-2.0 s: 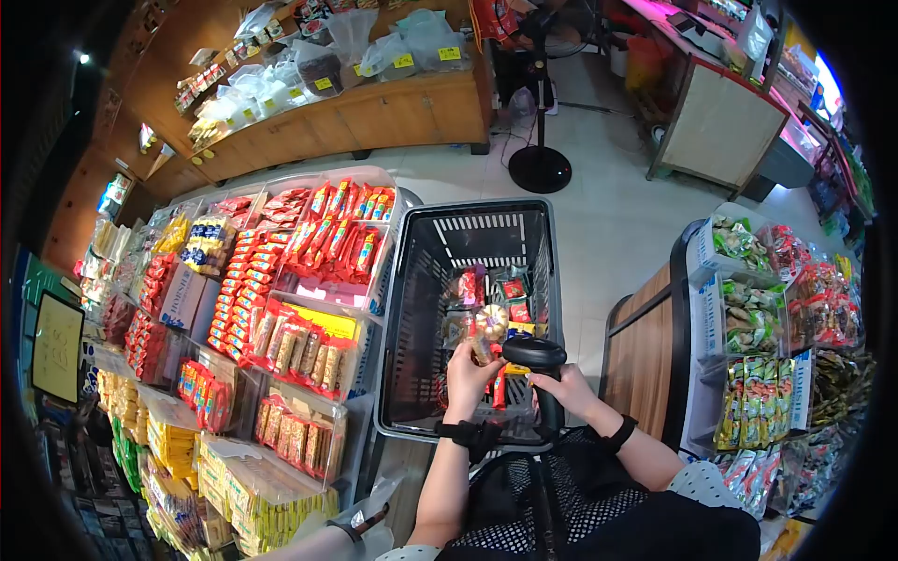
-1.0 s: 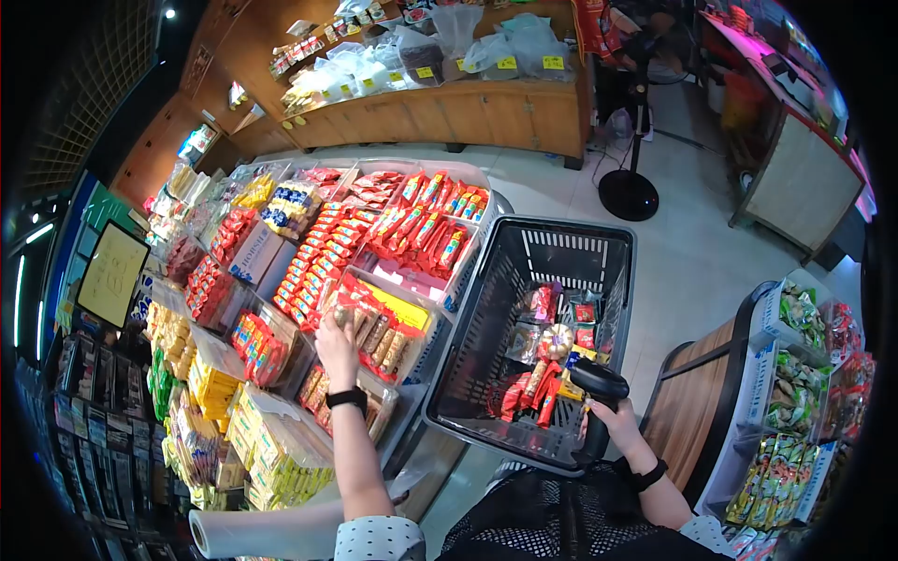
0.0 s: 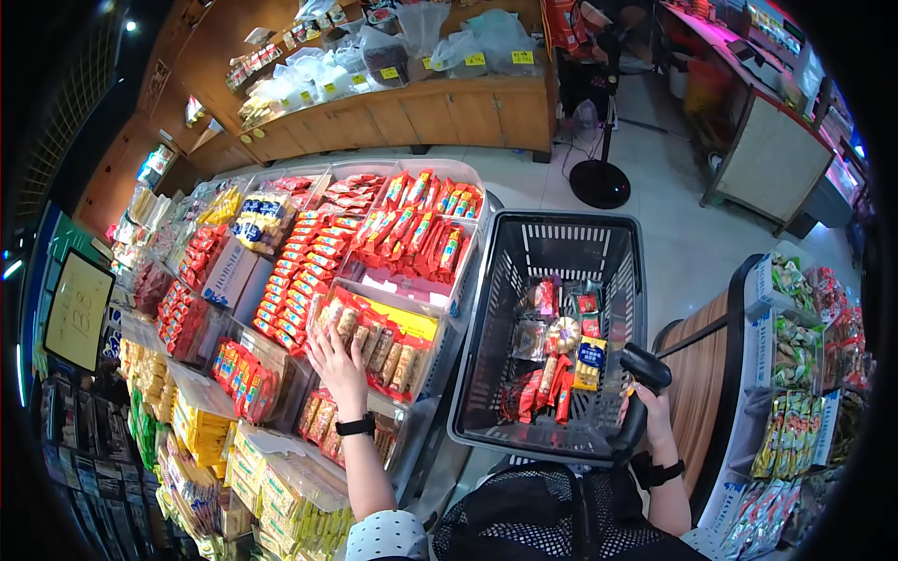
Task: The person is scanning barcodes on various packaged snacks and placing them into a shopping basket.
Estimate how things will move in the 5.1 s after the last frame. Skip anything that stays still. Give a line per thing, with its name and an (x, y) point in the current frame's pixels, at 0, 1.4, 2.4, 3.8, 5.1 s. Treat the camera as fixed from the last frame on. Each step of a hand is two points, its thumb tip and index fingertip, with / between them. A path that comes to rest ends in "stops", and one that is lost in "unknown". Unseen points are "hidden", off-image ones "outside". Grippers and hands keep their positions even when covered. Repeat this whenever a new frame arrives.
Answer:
black plastic shopping basket: (553, 334) (553, 334) (553, 334) (553, 334) (574, 281)
black handheld barcode scanner: (645, 366) (647, 356) (601, 373) (619, 393) (654, 298)
cereal bar in clear and red wrapper: (547, 379) (553, 344) (528, 352) (336, 312) (329, 324)
left hand: (354, 337)/(330, 321) (556, 363)/(546, 349) (509, 341)/(543, 350) (343, 322)/(324, 317) (504, 308)/(488, 294)
right hand: (638, 381)/(630, 383) (635, 374)/(631, 372) (586, 398)/(584, 382) (602, 416)/(602, 405) (646, 309)/(640, 311)

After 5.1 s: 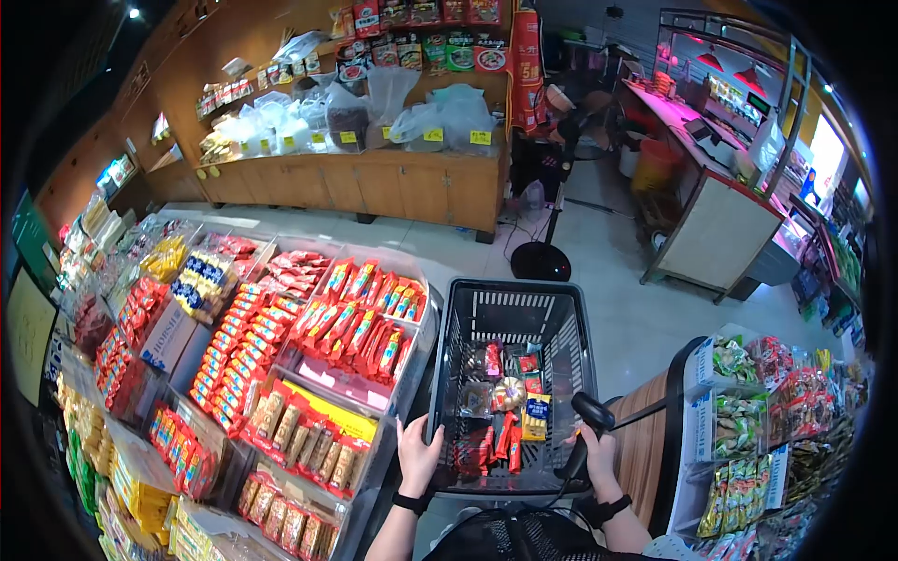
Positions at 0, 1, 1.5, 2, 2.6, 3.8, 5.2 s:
black plastic shopping basket: (511, 388) (526, 319) (524, 310) (499, 263) (474, 243) (434, 216) (398, 205)
black handheld barcode scanner: (592, 412) (608, 307) (607, 298) (562, 240) (535, 206) (478, 170) (434, 161)
left hand: (441, 425)/(426, 411) (490, 357)/(473, 364) (492, 350)/(468, 341) (473, 295)/(461, 283) (469, 264)/(458, 257) (439, 233)/(430, 227) (403, 221)/(387, 224)
right hand: (584, 423)/(578, 424) (604, 318)/(598, 320) (604, 306)/(600, 312) (561, 244)/(560, 256) (535, 212)/(533, 216) (479, 172)/(481, 180) (437, 166)/(436, 172)

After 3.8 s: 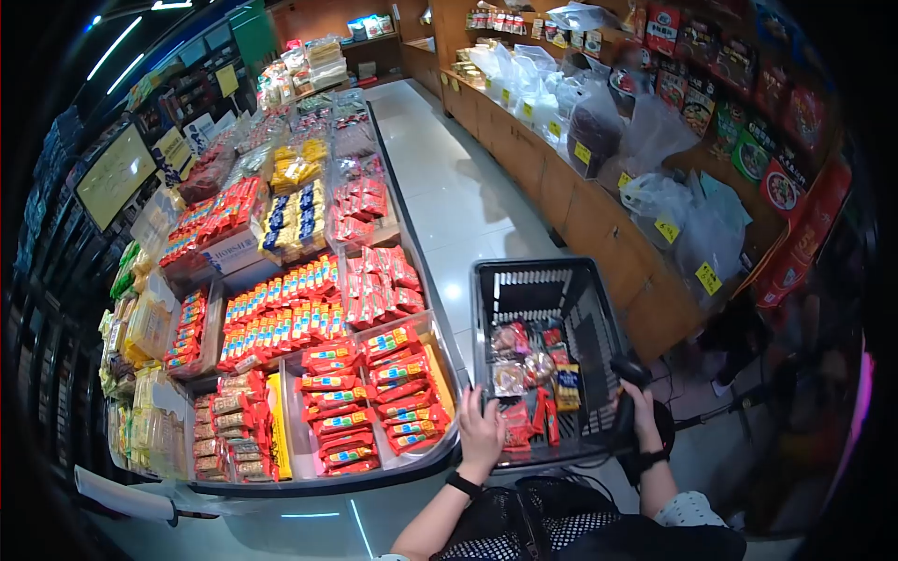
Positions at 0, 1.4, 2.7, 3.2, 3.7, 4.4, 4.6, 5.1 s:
black plastic shopping basket: (544, 362) (534, 303) (488, 239) (491, 243) (494, 253) stops
black handheld barcode scanner: (630, 370) (610, 294) (547, 212) (554, 219) (562, 221) (559, 219) (566, 220) (539, 240)
wide red snack packet: (515, 421) (515, 421) (515, 421) (515, 421) (515, 421) (492, 321) (491, 262) (492, 281)
left hand: (498, 411)/(494, 398) (493, 349)/(466, 342) (456, 271)/(443, 266) (464, 274)/(443, 262) (514, 292)/(506, 285) (494, 286)/(492, 287) (500, 230)/(502, 219) (493, 248)/(502, 236)
right hand: (626, 377)/(620, 386) (606, 304)/(601, 308) (546, 219)/(545, 224) (553, 225)/(551, 232) (560, 227)/(556, 235) (558, 228)/(555, 232) (561, 233)/(557, 226) (549, 256)/(526, 240)

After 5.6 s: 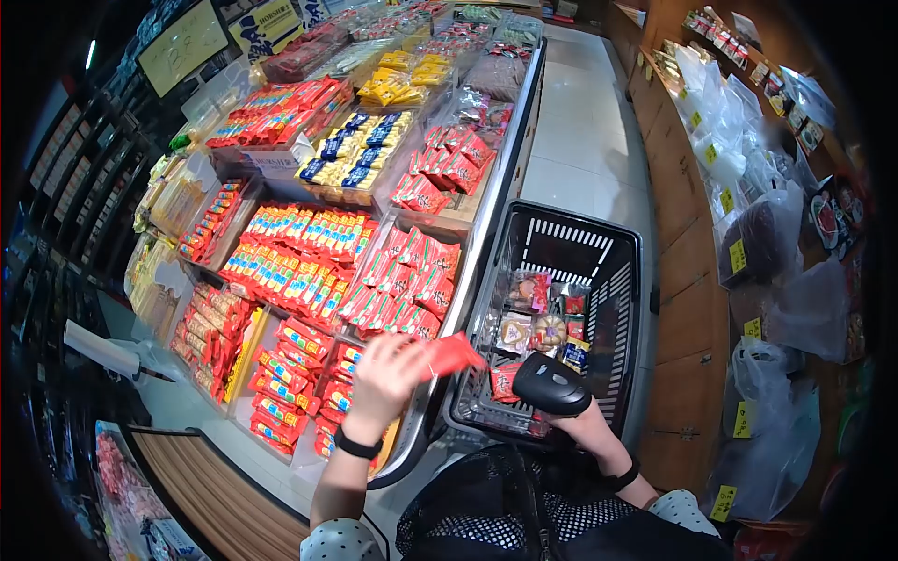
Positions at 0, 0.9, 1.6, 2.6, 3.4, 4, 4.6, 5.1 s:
black handheld barcode scanner: (551, 384) (620, 377) (632, 378) (566, 409) (617, 411) (635, 403) (639, 393) (637, 390)
wide red snack packet: (443, 358) (413, 323) (413, 323) (413, 323) (413, 323) (413, 323) (413, 323) (418, 311)
wide red snack packet: (507, 381) (507, 381) (514, 384) (496, 395) (447, 237) (434, 185) (424, 188) (424, 188)
left hand: (420, 361)/(431, 347) (533, 344)/(534, 325) (512, 381)/(510, 373) (480, 396)/(490, 384) (458, 242)/(431, 239) (440, 179)/(426, 167) (434, 198)/(414, 194) (449, 309)/(422, 315)
right hand: (543, 416)/(541, 395) (605, 399)/(605, 388) (622, 396)/(620, 389) (564, 431)/(560, 420) (603, 431)/(606, 420) (622, 418)/(623, 413) (627, 404)/(625, 403) (627, 404)/(624, 406)

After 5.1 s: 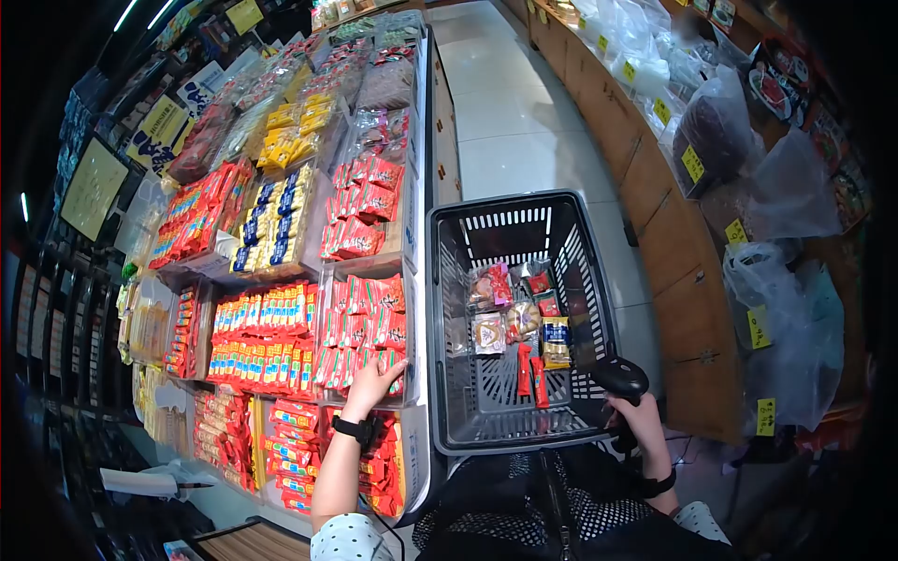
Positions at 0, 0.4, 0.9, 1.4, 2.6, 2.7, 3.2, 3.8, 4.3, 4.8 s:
black handheld barcode scanner: (617, 377) (618, 385) (624, 378) (622, 367) (630, 364) (628, 365) (540, 423) (495, 444) (506, 428) (619, 360)
wide red snack packet: (382, 367) (357, 350) (356, 238) (359, 245) stops
slim red snack bar with blue and yellow label: (523, 370) (523, 370) (523, 370) (523, 370) (497, 319) (483, 326) (460, 403) (363, 464) (364, 456) (357, 441)
left hand: (403, 361)/(384, 373) (353, 343)/(348, 348) (349, 226)/(345, 228) (405, 223)/(396, 202) (509, 313)/(506, 309) (486, 318)/(486, 305) (436, 417)/(454, 397) (361, 478)/(341, 468) (348, 474)/(341, 461) (546, 352)/(542, 336)
right hand: (610, 395)/(609, 397) (609, 403)/(608, 402) (615, 395)/(613, 395) (616, 382)/(613, 383) (626, 378)/(620, 382) (624, 380)/(618, 384) (542, 454)/(536, 434) (501, 468)/(497, 455) (509, 452)/(507, 437) (605, 388)/(604, 379)

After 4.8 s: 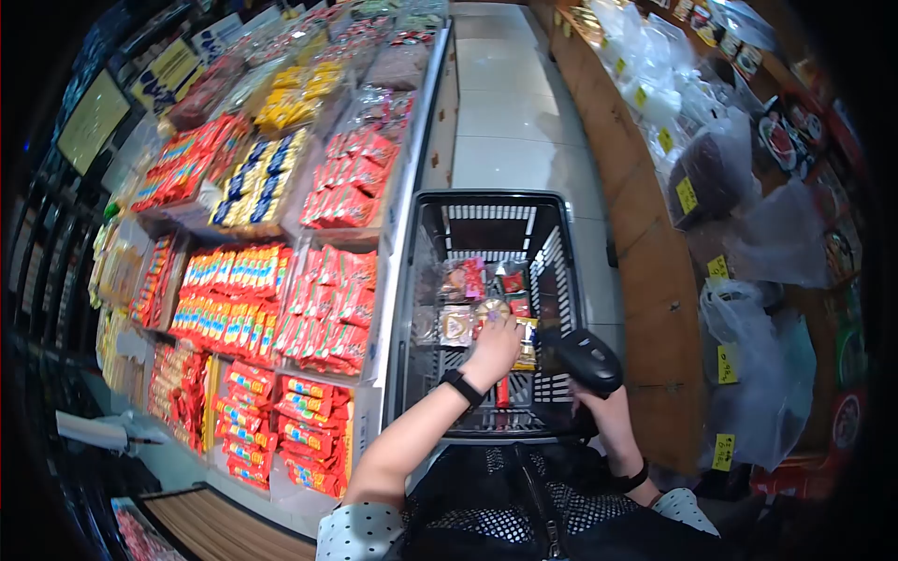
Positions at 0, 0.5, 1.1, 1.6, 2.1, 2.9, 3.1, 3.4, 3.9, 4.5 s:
black plastic shopping basket: (491, 314) (491, 314) (491, 314) (491, 314) (491, 314) (491, 314) (491, 314) (494, 315) (501, 320) (506, 299)
black handheld barcode scanner: (589, 360) (596, 357) (571, 365) (544, 415) (542, 375) (537, 381) (546, 378) (554, 381) (568, 393) (554, 378)
slim red snack bar with blue and yellow label: (502, 393) (501, 370) (450, 364) (479, 376) (430, 408) (309, 447) (303, 433) stops
left hand: (513, 344)/(511, 326) (505, 365)/(496, 334) (411, 338)/(450, 323) (448, 362)/(476, 347) (401, 393)/(413, 375) (275, 456)/(266, 447) (285, 443)/(271, 438) (390, 415)/(374, 401) (428, 401)/(422, 391) (429, 369)/(423, 358)
right hand: (571, 387)/(571, 377) (586, 381)/(585, 372) (567, 393)/(562, 381) (545, 446)/(541, 415) (534, 406)/(530, 393) (528, 405)/(524, 397) (537, 400)/(533, 393) (547, 400)/(544, 395) (562, 408)/(577, 389) (558, 388)/(562, 359)

